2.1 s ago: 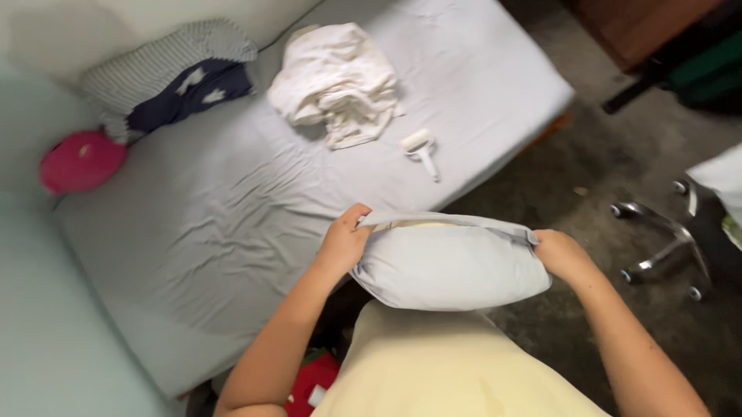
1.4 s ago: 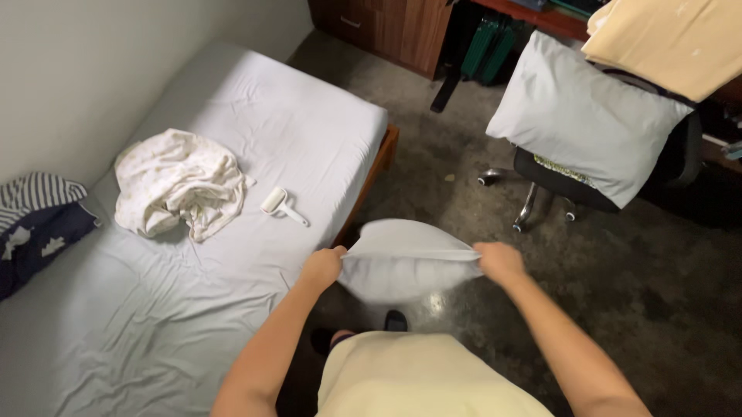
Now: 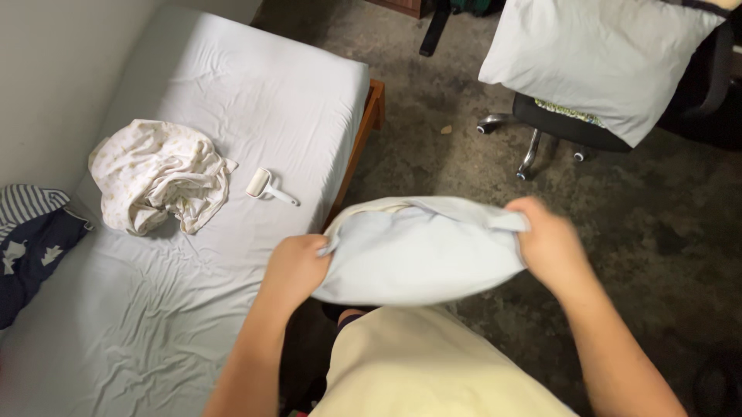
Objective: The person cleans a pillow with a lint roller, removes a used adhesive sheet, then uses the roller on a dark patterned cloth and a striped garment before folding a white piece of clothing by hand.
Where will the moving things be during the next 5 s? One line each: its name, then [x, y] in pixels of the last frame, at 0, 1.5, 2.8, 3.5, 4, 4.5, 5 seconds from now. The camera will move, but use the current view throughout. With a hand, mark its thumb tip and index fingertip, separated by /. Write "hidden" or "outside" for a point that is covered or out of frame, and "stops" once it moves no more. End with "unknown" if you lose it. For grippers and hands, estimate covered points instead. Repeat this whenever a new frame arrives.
light gray pillow: [417, 251] [204, 281] [223, 275] [208, 297] [206, 314] [208, 321] [233, 300]
white lint roller: [267, 185] [267, 185] [260, 180] [256, 261] [251, 269] [275, 338] [257, 290]
left hand: [320, 244]/[317, 248] [208, 384]/[208, 385] [290, 338]/[312, 329] [289, 330]/[301, 335] [281, 363]/[292, 365] [282, 386]/[289, 387] [274, 386]/[277, 378]
right hand: [522, 228]/[514, 216] [297, 249]/[284, 247] [266, 197]/[268, 190] [253, 258]/[260, 263] [250, 267]/[253, 267] [273, 324]/[275, 331] [255, 285]/[258, 291]

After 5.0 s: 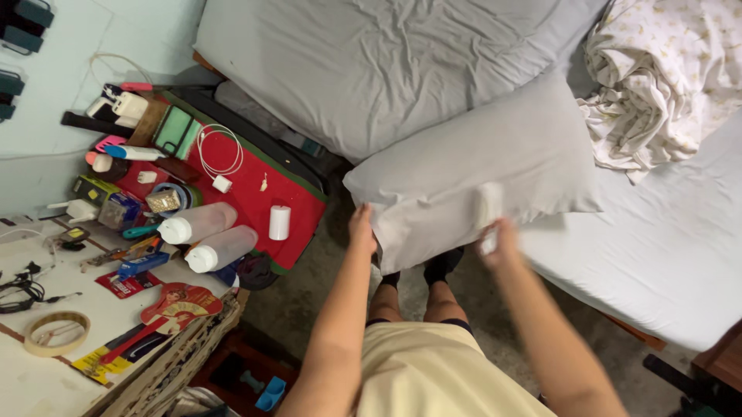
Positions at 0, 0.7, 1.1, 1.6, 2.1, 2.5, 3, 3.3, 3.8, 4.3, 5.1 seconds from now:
white lint roller: [489, 211] [407, 210] [515, 138] [456, 168] [470, 161] [435, 183] [466, 132] [513, 129] [567, 211] [562, 143] [569, 143]
left hand: [370, 202]/[373, 199] [386, 220]/[387, 216] [384, 228]/[385, 225] [363, 199]/[365, 198] [363, 167]/[366, 164] [389, 212]/[385, 208] [398, 197]/[395, 197] [421, 183]/[417, 181] [526, 176]/[508, 126] [521, 180]/[503, 131] [513, 171]/[493, 124]
right hand: [498, 212]/[491, 216] [411, 206]/[412, 201] [494, 142]/[505, 139] [456, 162]/[465, 157] [478, 180]/[499, 146] [452, 175]/[442, 163] [462, 134]/[460, 135] [512, 117]/[509, 117] [565, 225]/[567, 226] [566, 156]/[567, 166] [573, 157]/[569, 169]

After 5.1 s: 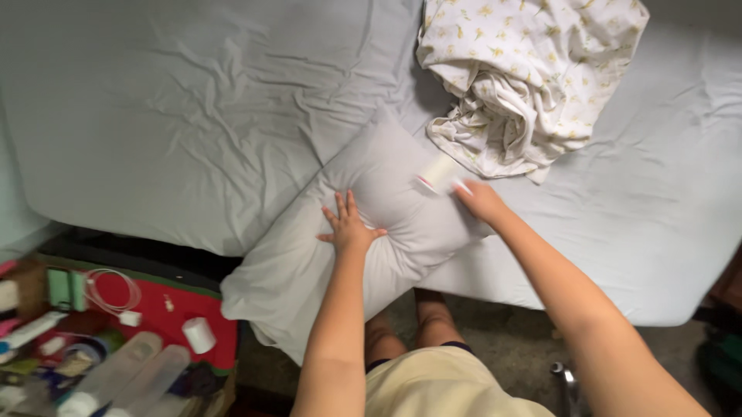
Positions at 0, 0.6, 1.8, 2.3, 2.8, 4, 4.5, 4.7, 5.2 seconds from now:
light gray pillow: [354, 232] [362, 229] [361, 236] [359, 237] [338, 294] [334, 295] [344, 320] [354, 346] outside
white lint roller: [442, 177] [395, 288] [371, 324] [460, 204] [431, 127] [450, 113] [407, 269] [465, 262] outside
left hand: [388, 233]/[350, 187] [385, 237]/[361, 201] [360, 244]/[348, 210] [279, 272]/[246, 270] [303, 347]/[292, 345] [290, 365]/[282, 372] outside outside outside
right hand: [455, 186]/[462, 194] [403, 296]/[394, 309] [381, 327]/[375, 342] [467, 217]/[471, 224] [439, 118]/[472, 106] [441, 113]/[454, 87] [423, 294]/[413, 256] [464, 296]/[461, 281] outside

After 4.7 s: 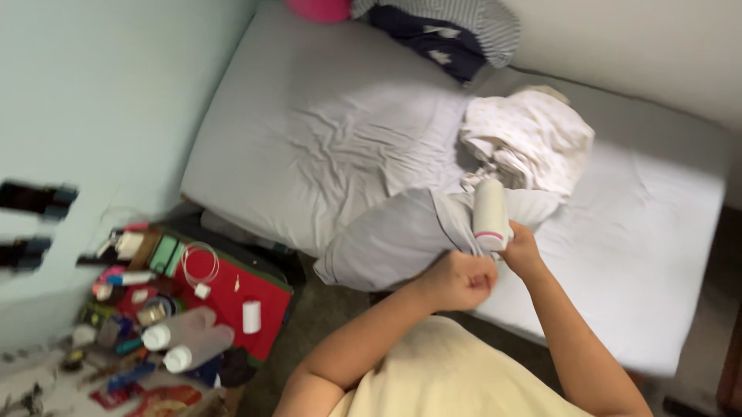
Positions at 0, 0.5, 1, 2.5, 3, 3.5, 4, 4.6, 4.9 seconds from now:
light gray pillow: [429, 234] [503, 285] outside outside outside outside outside outside outside
white lint roller: [493, 217] [537, 309] outside outside outside outside outside outside outside
left hand: [486, 282]/[483, 281] [555, 282]/[532, 258] outside outside outside outside outside outside outside
right hand: [491, 240]/[489, 232] [519, 325]/[525, 313] outside outside outside outside outside outside outside

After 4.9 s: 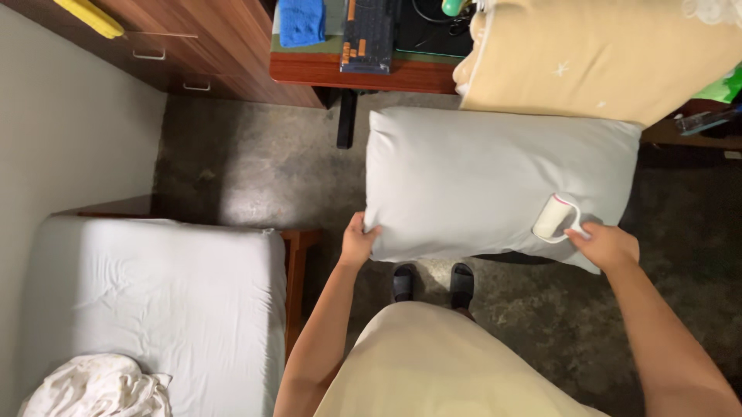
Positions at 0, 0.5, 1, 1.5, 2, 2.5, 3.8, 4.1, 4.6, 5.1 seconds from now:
white lint roller: [560, 220] [491, 192] [400, 168] [458, 155] [606, 182] [603, 166] [594, 205] [596, 204] [604, 172] [595, 289]
left hand: [381, 226]/[373, 215] [388, 231]/[381, 205] [405, 216]/[378, 171] [413, 220]/[399, 172] [457, 206]/[462, 170] [506, 220]/[481, 175] [552, 227]/[555, 168] [543, 221]/[545, 166] [543, 218]/[545, 164] [461, 226]/[442, 185]
right hand: [557, 227]/[572, 236] [502, 200]/[518, 199] [419, 173]/[441, 174] [468, 158]/[491, 164] [610, 181]/[627, 182] [616, 166]/[626, 169] [605, 210]/[589, 227] [608, 207]/[608, 226] [612, 176]/[607, 194] [605, 308]/[605, 297]

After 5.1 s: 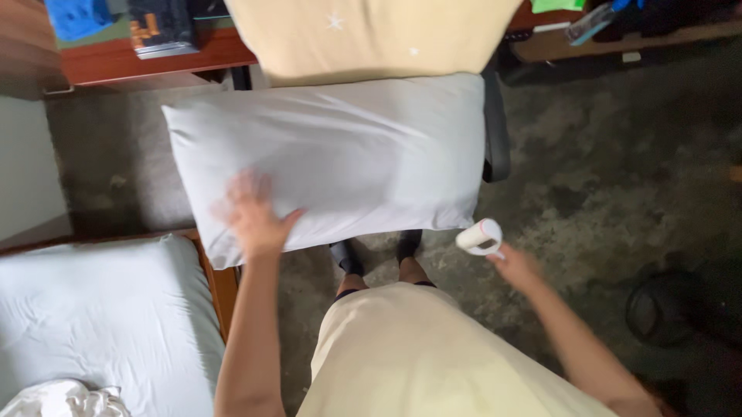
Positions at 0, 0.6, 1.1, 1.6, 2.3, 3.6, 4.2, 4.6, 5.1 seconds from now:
light gray pillow: [330, 164] [331, 162] [330, 156] [331, 163] [333, 164] [344, 166] [351, 169] [336, 126] [334, 137]
white lint roller: [482, 239] [460, 211] [276, 223] [478, 145] [279, 118] [501, 130] [542, 107] [502, 71] [411, 103]
left hand: [304, 214]/[267, 177] [213, 246]/[210, 244] [217, 240]/[216, 244] [205, 155]/[180, 146] [184, 151]/[199, 142] [198, 138]/[171, 131] [183, 157]/[195, 159] [268, 124]/[230, 80] [300, 136]/[274, 90]
right hand: [489, 257]/[493, 245] [456, 218]/[469, 212] [294, 232]/[301, 222] [493, 156]/[503, 161] [285, 97]/[308, 103] [478, 140]/[484, 139] [519, 137]/[520, 124] [484, 103]/[495, 76] [427, 117]/[414, 102]

